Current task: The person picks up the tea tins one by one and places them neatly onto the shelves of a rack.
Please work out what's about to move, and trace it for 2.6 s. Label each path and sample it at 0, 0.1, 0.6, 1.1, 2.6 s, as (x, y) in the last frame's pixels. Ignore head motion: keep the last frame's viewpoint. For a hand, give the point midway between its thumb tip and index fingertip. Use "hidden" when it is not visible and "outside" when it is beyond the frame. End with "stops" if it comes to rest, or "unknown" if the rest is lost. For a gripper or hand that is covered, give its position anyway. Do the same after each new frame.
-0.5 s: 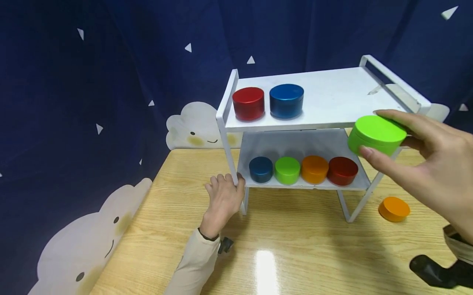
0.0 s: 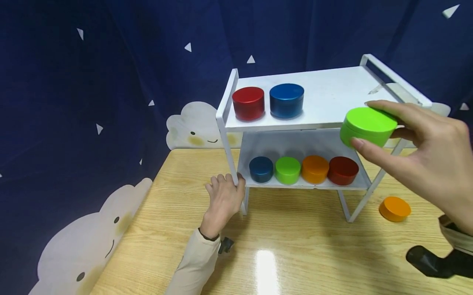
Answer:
green round tea tin: (368, 128) (367, 126) (360, 120) (358, 115) (331, 97)
right hand: (363, 130) (362, 129) (356, 121) (355, 116) (328, 94)

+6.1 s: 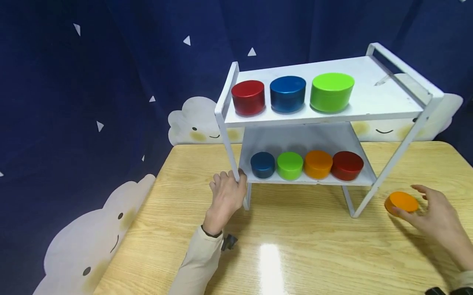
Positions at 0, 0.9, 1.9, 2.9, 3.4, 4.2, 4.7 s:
orange round tea tin: (401, 204) (403, 203) (415, 184) (431, 168) (442, 155) (428, 114) hidden
right hand: (404, 197) (405, 200) (415, 180) (427, 159) (438, 145) (421, 111) unknown

